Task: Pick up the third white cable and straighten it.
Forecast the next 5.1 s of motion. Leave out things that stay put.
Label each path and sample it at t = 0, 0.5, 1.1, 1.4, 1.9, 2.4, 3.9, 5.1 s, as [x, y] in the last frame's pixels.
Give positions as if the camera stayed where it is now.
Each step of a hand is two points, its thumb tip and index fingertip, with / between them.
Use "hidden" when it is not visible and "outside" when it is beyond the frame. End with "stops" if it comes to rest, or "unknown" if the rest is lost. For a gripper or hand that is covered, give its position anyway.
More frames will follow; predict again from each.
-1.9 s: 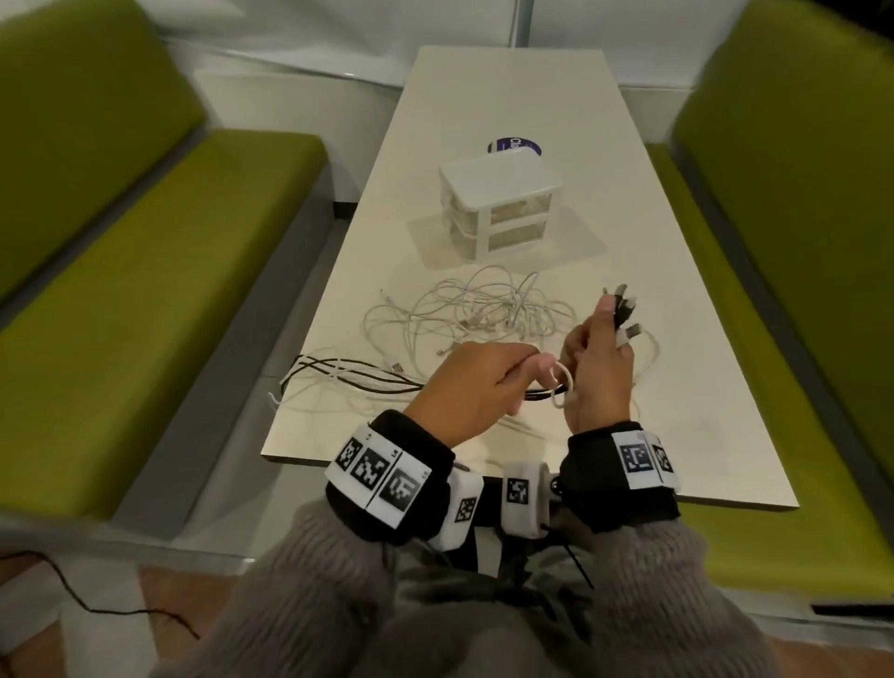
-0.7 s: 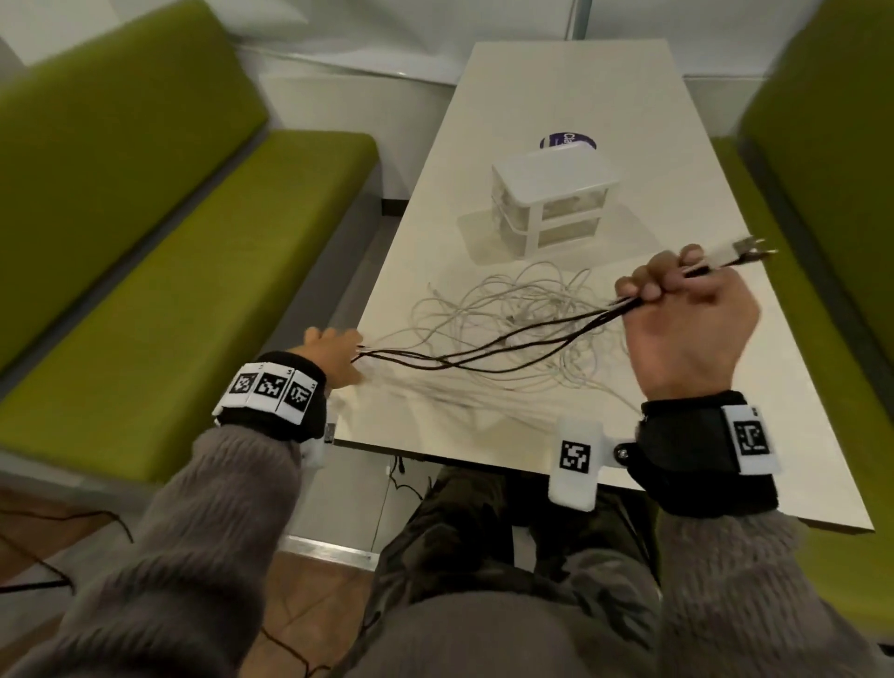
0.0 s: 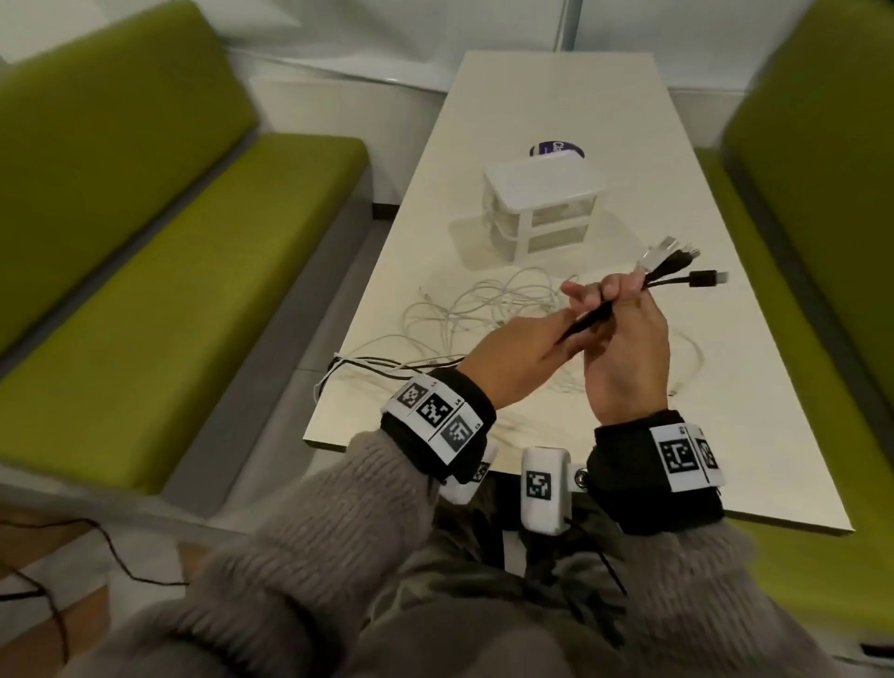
bundle of black and white cables: [580, 326] [512, 313] [507, 349] [539, 355] [554, 377] [563, 379] [565, 378] [564, 394]
white USB cable: hidden hidden hidden [466, 347] [513, 345] [581, 241] [582, 313] [581, 339]
left hand: [587, 333]/[576, 334] [365, 339]/[352, 352] [318, 392]/[325, 367] [397, 307]/[402, 292] [496, 352]/[498, 343] [555, 189]/[546, 194] [541, 282]/[544, 303] [533, 362]/[527, 319]
right hand: [634, 272]/[608, 295] [670, 253]/[649, 272] [674, 263]/[654, 278] [700, 289]/[684, 303] [693, 321]/[682, 327] [668, 320]/[651, 324] [709, 313]/[685, 322] [686, 319]/[665, 353]

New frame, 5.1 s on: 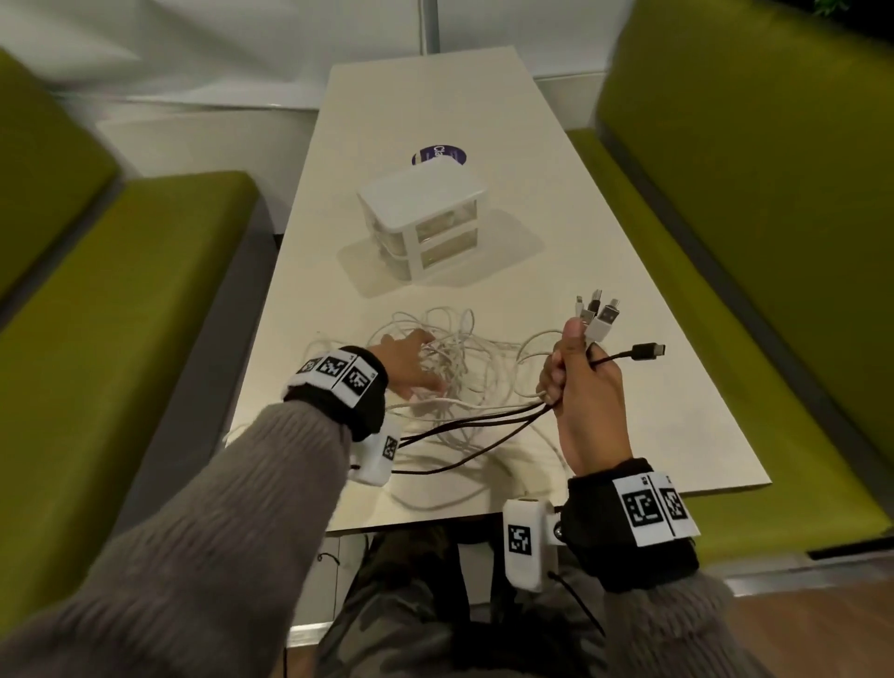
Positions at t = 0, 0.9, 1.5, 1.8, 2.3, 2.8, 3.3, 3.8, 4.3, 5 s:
bundle of black and white cables: [472, 425] [478, 406] [495, 401] [476, 400] [494, 396] [483, 374] [494, 381] [480, 388] [465, 397] [452, 430]
white USB cable: [482, 356] [510, 330] [533, 326] [509, 335] [553, 234] [513, 262] [523, 283] [530, 221] [448, 259] [474, 362]
left hand: [444, 387]/[433, 340] [459, 340]/[459, 353] [535, 331]/[525, 343] [465, 334]/[458, 345] [525, 224]/[532, 240] [502, 314]/[505, 288] [522, 291]/[500, 307] [498, 228]/[485, 261] [328, 232]/[348, 257] [457, 352]/[460, 368]
right hand: [573, 319]/[561, 359] [612, 320]/[592, 341] [538, 295]/[535, 336] [603, 285]/[587, 324] [574, 300]/[557, 301] [551, 273]/[537, 282] [564, 292]/[546, 297] [565, 294]/[544, 299] [577, 300]/[554, 305] [506, 321]/[499, 337]

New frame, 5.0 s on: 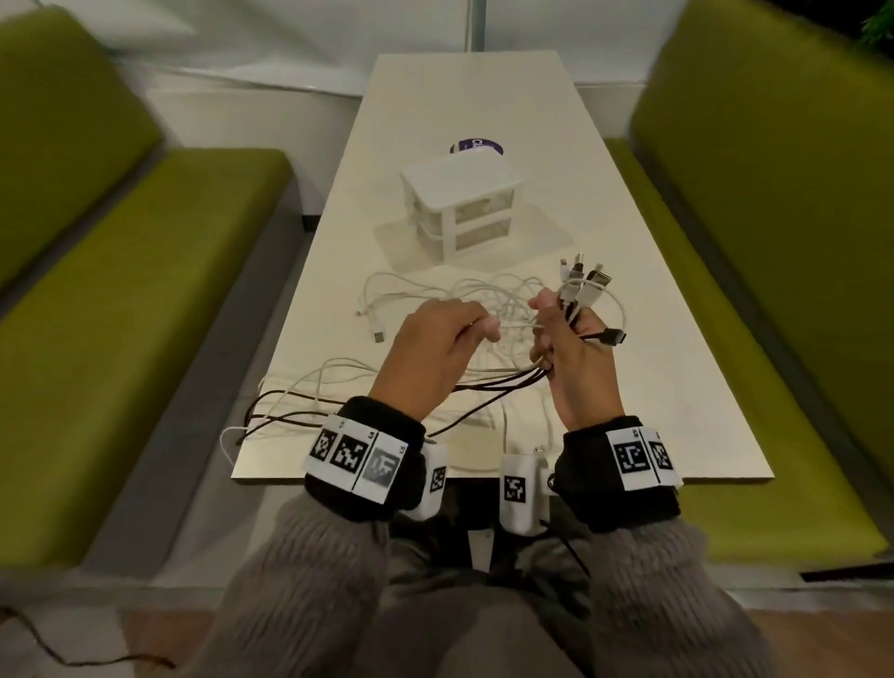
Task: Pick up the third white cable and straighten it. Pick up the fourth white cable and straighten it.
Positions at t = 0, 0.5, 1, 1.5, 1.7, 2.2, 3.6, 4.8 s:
bundle of black and white cables: [482, 389] [447, 393] [520, 373] [468, 369] [445, 373] [485, 376] [467, 375] [486, 357]
white USB cable: [510, 326] [412, 363] [369, 385] [426, 364] [408, 361] [380, 386] hidden hidden
white USB cable: [412, 294] [412, 294] [412, 294] [412, 294] [412, 294] [412, 294] [448, 245] [495, 324]
left hand: [495, 316]/[494, 333] [274, 334]/[283, 323] [525, 382]/[502, 388] [335, 368]/[315, 392] [322, 389]/[300, 401] [466, 389]/[469, 386] [432, 186]/[432, 179] [471, 328]/[448, 355]
right hand: [543, 293]/[534, 307] [563, 320]/[565, 311] [591, 269]/[562, 316] [669, 273]/[623, 322] [596, 280]/[593, 314] [569, 313]/[571, 312] [590, 323]/[591, 311] [617, 284]/[594, 299]

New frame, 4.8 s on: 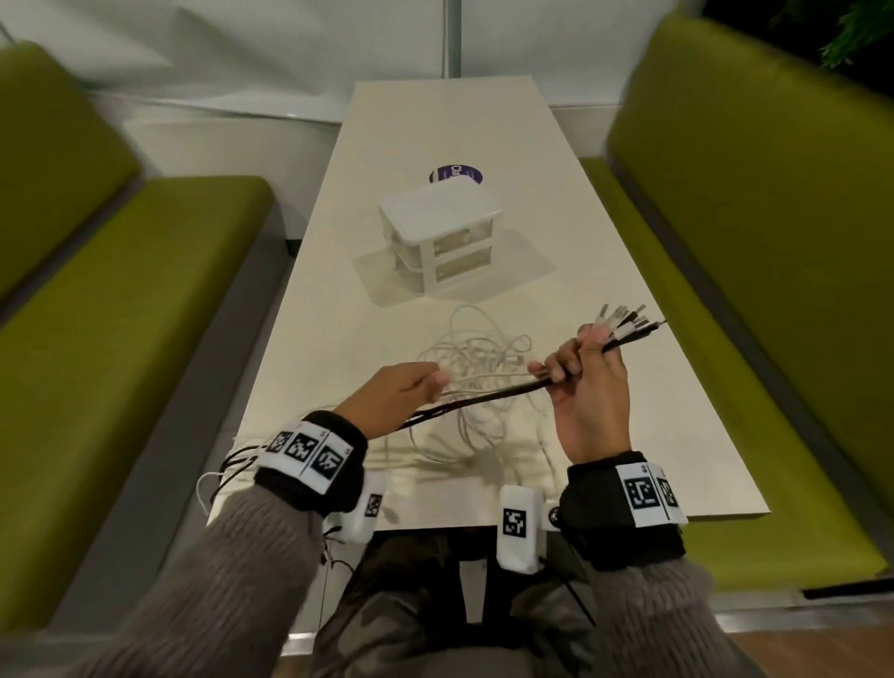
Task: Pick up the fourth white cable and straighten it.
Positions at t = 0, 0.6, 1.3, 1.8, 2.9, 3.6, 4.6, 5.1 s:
bundle of black and white cables: [468, 401] [465, 401] [474, 429] [465, 422] [483, 423] [468, 422] [463, 421] [458, 439]
white USB cable: [475, 370] [450, 335] [508, 363] [499, 363] [510, 381] [503, 322] [498, 365] [492, 345]
left hand: [452, 370]/[430, 398] [416, 308]/[415, 324] [523, 339]/[515, 362] [454, 371]/[460, 384] [488, 378]/[487, 400] [476, 343]/[461, 367] [441, 376]/[435, 389] [478, 355]/[484, 373]
right hand: [599, 323]/[576, 340] [608, 326]/[583, 337] [526, 335]/[518, 347] [589, 342]/[577, 349] [556, 342]/[548, 341] [569, 336]/[561, 345] [601, 350]/[584, 352] [518, 342]/[508, 353]

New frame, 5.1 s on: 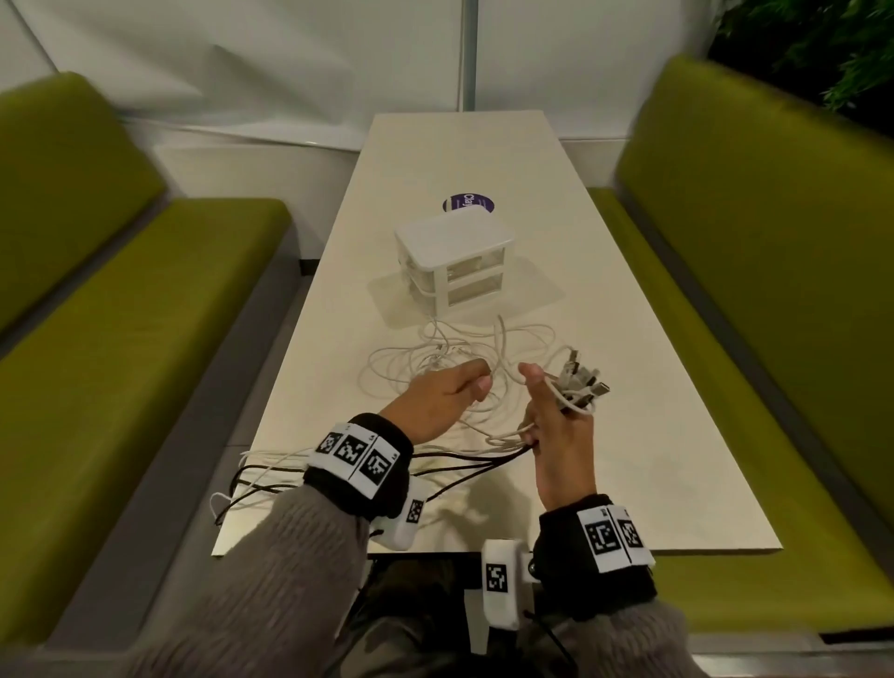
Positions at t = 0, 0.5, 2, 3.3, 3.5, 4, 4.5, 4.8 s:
bundle of black and white cables: [468, 463] [440, 460] [406, 479] [483, 442] [444, 428] [430, 438] [455, 443] [428, 452]
white USB cable: [503, 370] [439, 448] [528, 424] [448, 424] [437, 424] hidden hidden hidden
left hand: [490, 379]/[495, 398] [384, 408]/[359, 445] [539, 432]/[535, 453] [494, 446]/[464, 456] [353, 437]/[332, 459] [312, 493]/[296, 452] [418, 453]/[400, 464] [302, 445]/[327, 413]
right hand: [529, 368]/[519, 379] [525, 392]/[533, 384] [533, 390]/[518, 397] [544, 383]/[555, 401] [578, 376]/[586, 391] [556, 371]/[561, 392] [522, 384]/[532, 408] [550, 383]/[559, 402]

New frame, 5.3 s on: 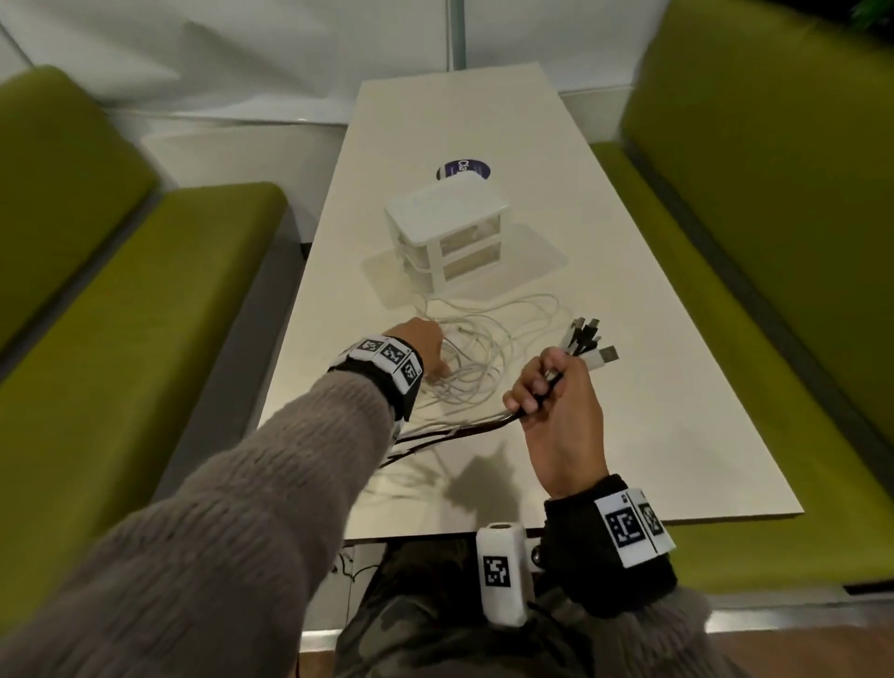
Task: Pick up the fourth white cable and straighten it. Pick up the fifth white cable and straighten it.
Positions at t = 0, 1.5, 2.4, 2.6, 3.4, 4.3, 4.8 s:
bundle of black and white cables: [461, 429] [475, 417] [471, 425] [469, 425] [474, 414] [484, 418] [474, 431]
white USB cable: [465, 352] [447, 377] [464, 372] [468, 355] [463, 378] [498, 344] [487, 319]
left hand: [448, 369]/[428, 356] [405, 363]/[412, 379] [441, 371]/[449, 394] [452, 359]/[456, 369] [417, 374]/[418, 394] [495, 354]/[484, 362] [482, 330]/[471, 349]
right hand: [548, 355]/[552, 374] [597, 327]/[578, 343] [546, 333]/[535, 349] [559, 329]/[544, 350] [589, 320]/[569, 340] [535, 344]/[522, 350] [519, 331]/[526, 332]

